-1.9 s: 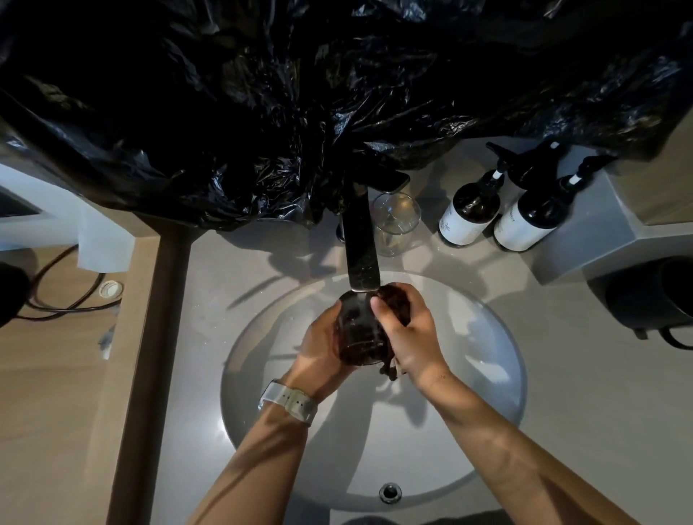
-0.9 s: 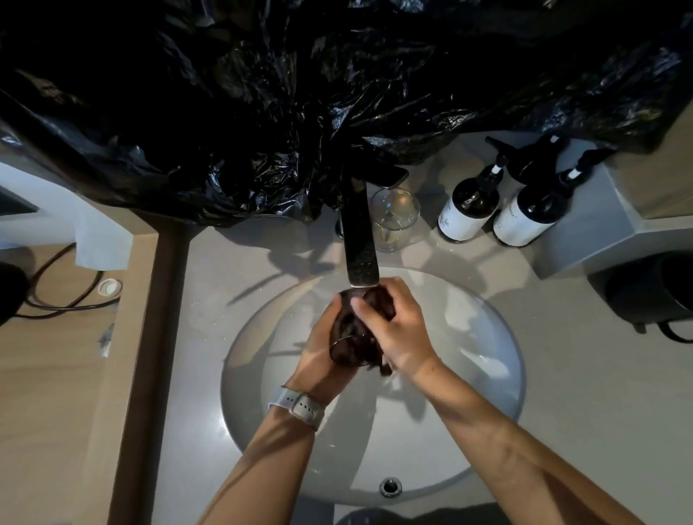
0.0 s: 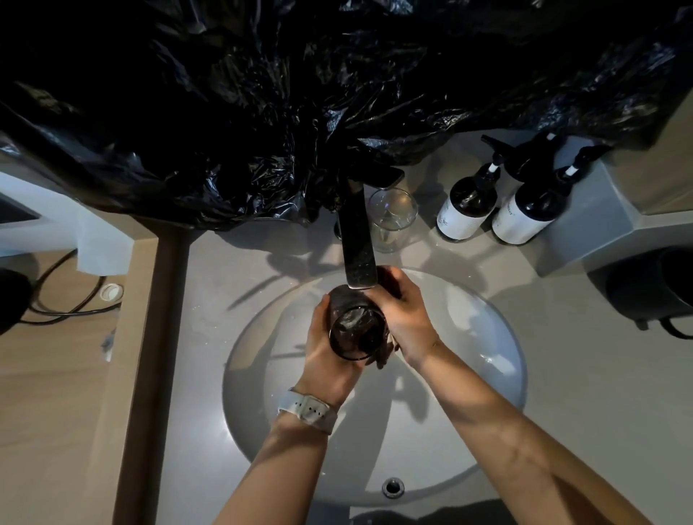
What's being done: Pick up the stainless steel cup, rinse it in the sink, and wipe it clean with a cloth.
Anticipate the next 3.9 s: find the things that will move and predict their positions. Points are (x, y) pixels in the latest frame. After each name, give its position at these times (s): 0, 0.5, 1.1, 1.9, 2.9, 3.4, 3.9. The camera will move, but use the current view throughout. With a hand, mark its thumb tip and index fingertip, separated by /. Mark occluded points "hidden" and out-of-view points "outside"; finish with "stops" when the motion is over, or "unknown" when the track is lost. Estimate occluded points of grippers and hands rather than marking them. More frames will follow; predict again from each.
shiny steel-gray cup: (356, 324) (357, 320) (336, 340) (357, 314) (360, 344) (352, 348) (451, 272)
dark brown cloth: (387, 298) (420, 374) (437, 377) (414, 375) (414, 358) (424, 392) (493, 347)
left hand: (362, 314)/(362, 296) (360, 313)/(379, 317) (338, 321)/(312, 304) (346, 301)/(370, 310) (376, 339)/(352, 330) (366, 342)/(335, 329) (400, 340)/(396, 339)
right hand: (359, 285)/(363, 278) (408, 334)/(408, 336) (424, 343)/(427, 348) (384, 338)/(394, 354) (401, 353)/(409, 355) (391, 377)/(393, 358) (470, 290)/(485, 306)

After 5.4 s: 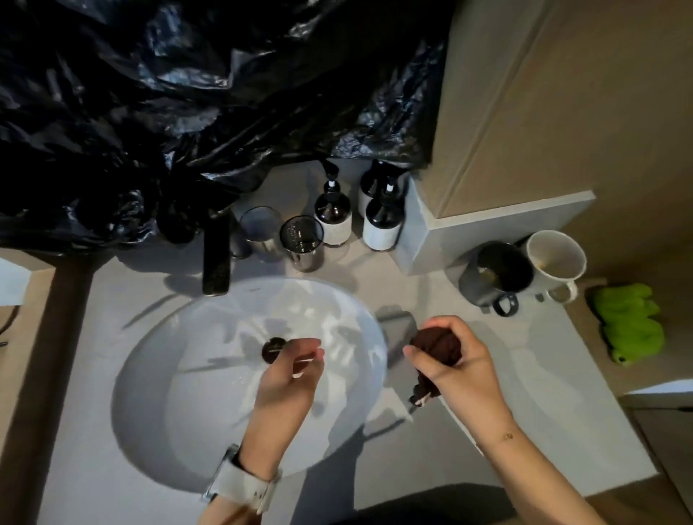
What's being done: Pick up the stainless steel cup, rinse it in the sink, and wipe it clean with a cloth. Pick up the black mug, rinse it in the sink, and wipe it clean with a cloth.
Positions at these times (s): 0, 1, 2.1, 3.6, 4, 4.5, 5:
dark brown cloth: (434, 355) (621, 317) (310, 345) (330, 373) (304, 355) (286, 360) (288, 329)
black mug: (496, 275) (497, 270) (245, 333) (270, 360) (248, 327) (253, 326) (256, 333)
left hand: (317, 360)/(323, 348) (507, 297)/(521, 316) (225, 361)/(221, 389) (243, 379)/(225, 380) (232, 349)/(228, 362) (202, 335)/(215, 341) (233, 311)/(259, 323)
right hand: (403, 352)/(418, 334) (584, 324)/(598, 299) (284, 339)/(294, 326) (315, 326)/(314, 352) (272, 309)/(291, 333) (274, 328)/(283, 345) (280, 280)/(293, 294)

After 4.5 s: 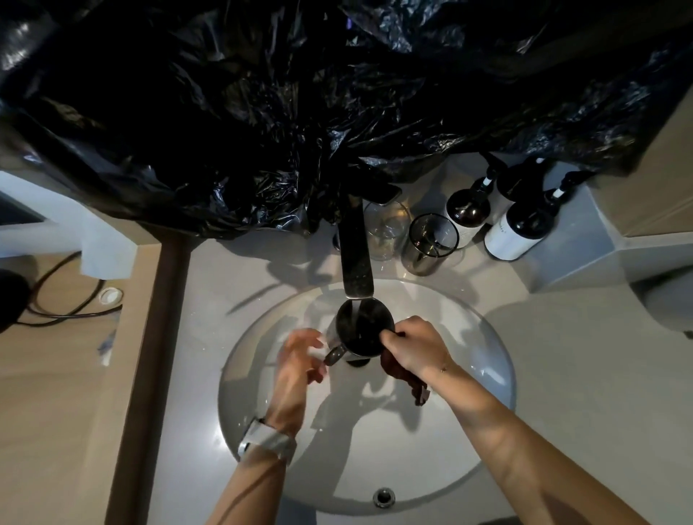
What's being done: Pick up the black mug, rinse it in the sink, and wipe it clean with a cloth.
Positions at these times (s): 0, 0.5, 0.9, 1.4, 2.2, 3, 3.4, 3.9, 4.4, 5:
dark brown cloth: (403, 372) (419, 342) (390, 330) (377, 383) (407, 341) (380, 360) (368, 351) (364, 364) (365, 354) (367, 341)
black mug: (361, 329) (359, 335) (354, 347) (359, 350) (358, 349) (361, 327) (349, 322) (361, 331) (353, 328) (344, 325)
left hand: (311, 333)/(324, 342) (342, 310)/(363, 325) (358, 320)/(372, 329) (349, 315)/(360, 324) (339, 320)/(347, 329) (353, 315)/(358, 324) (338, 304)/(342, 307) (337, 310)/(348, 318) (328, 306)/(356, 330) (340, 317)/(344, 312)
right hand: (386, 334)/(400, 355) (419, 286)/(418, 300) (379, 333)/(380, 310) (351, 335)/(340, 340) (411, 332)/(431, 357) (370, 343)/(369, 342) (352, 342)/(342, 331) (349, 367)/(350, 346) (346, 365)/(348, 350) (352, 320)/(345, 315)

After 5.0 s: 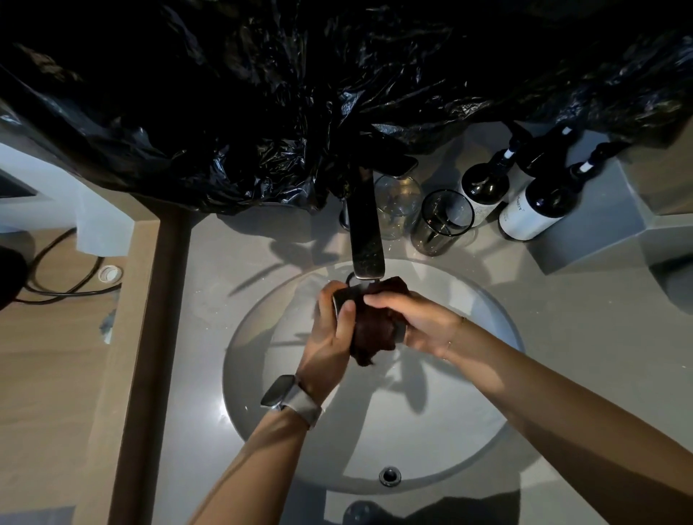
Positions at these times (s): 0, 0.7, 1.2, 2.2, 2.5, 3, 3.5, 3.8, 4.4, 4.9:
dark brown cloth: (376, 323) (370, 342) (372, 321) (406, 333) (453, 305) (403, 318) (396, 339) (392, 327) (416, 322) (401, 323)
black mug: (352, 306) (359, 311) (358, 311) (358, 319) (363, 313) (360, 324) (360, 321) (353, 322) (365, 334) (369, 327)
left hand: (348, 298)/(351, 293) (336, 295)/(368, 319) (339, 281)/(355, 291) (336, 297)/(356, 316) (338, 297)/(358, 310) (354, 305)/(378, 319) (343, 296)/(364, 307) (335, 300)/(355, 309) (352, 316)/(374, 328) (355, 300)/(369, 314)
right hand: (360, 302)/(353, 296) (356, 355)/(356, 337) (357, 306)/(350, 300) (393, 342)/(394, 327) (438, 310)/(441, 283) (407, 321)/(391, 303) (377, 316)/(364, 310) (375, 314)/(372, 319) (403, 328)/(403, 285) (384, 320)/(386, 308)

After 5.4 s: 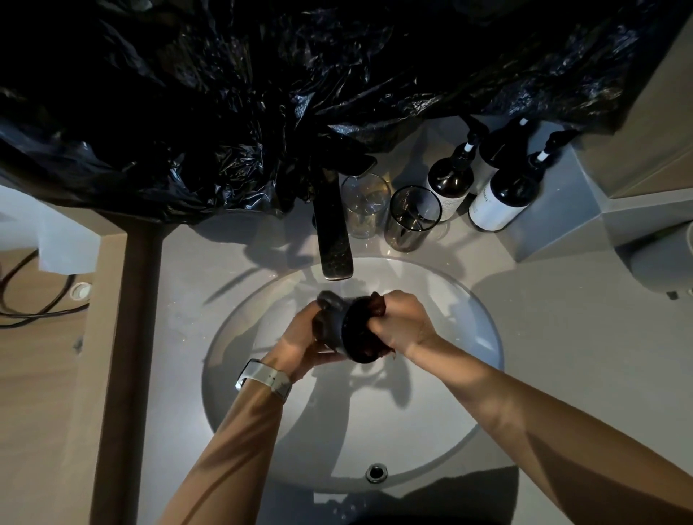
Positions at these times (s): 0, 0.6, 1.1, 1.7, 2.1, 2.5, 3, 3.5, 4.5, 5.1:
dark brown cloth: (375, 319) (350, 310) (382, 318) (358, 314) (344, 304) (363, 344) (365, 354) (369, 351) (439, 325) (439, 335)
black mug: (350, 328) (349, 338) (358, 335) (338, 313) (344, 326) (340, 325) (338, 333) (338, 327) (345, 307) (342, 310)
left hand: (322, 301)/(345, 306) (342, 311)/(358, 317) (345, 306)/(355, 316) (319, 316)/(321, 297) (331, 309)/(330, 304) (326, 317)/(329, 313) (324, 316)/(324, 321) (322, 309)/(322, 314) (333, 298)/(337, 310) unknown
right hand: (375, 320)/(378, 324) (356, 306)/(350, 295) (386, 325)/(386, 327) (355, 318)/(362, 310) (348, 303)/(347, 291) (355, 323)/(358, 327) (353, 333)/(357, 336) (354, 326)/(358, 334) (436, 313)/(429, 308) (440, 316)/(430, 314)

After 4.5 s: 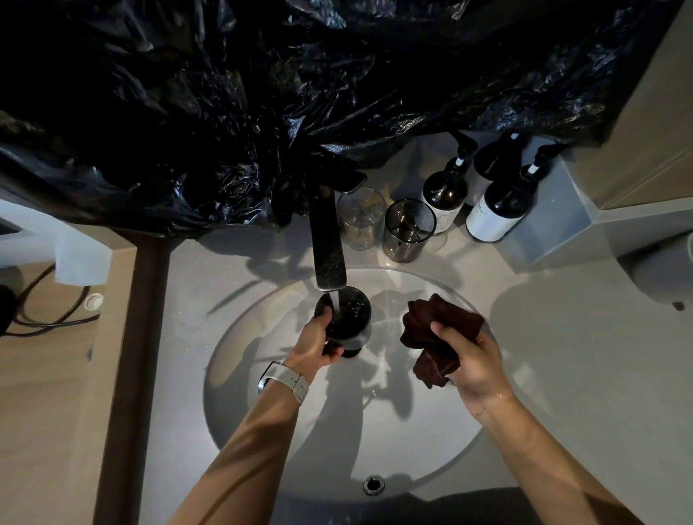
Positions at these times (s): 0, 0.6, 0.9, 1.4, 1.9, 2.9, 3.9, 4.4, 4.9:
dark brown cloth: (435, 336) (435, 346) (424, 349) (381, 358) (371, 373) (382, 344) (364, 319) (345, 332) (353, 322)
black mug: (344, 317) (342, 321) (340, 322) (345, 317) (362, 313) (343, 333) (341, 334) (338, 362) (345, 352)
right hand: (432, 324)/(426, 319) (436, 327)/(427, 325) (409, 322)/(405, 341) (364, 316)/(363, 335) (364, 331)/(359, 341) (328, 305)/(336, 317) (352, 342)/(348, 301) (328, 319)/(333, 319) (339, 311)/(348, 301)

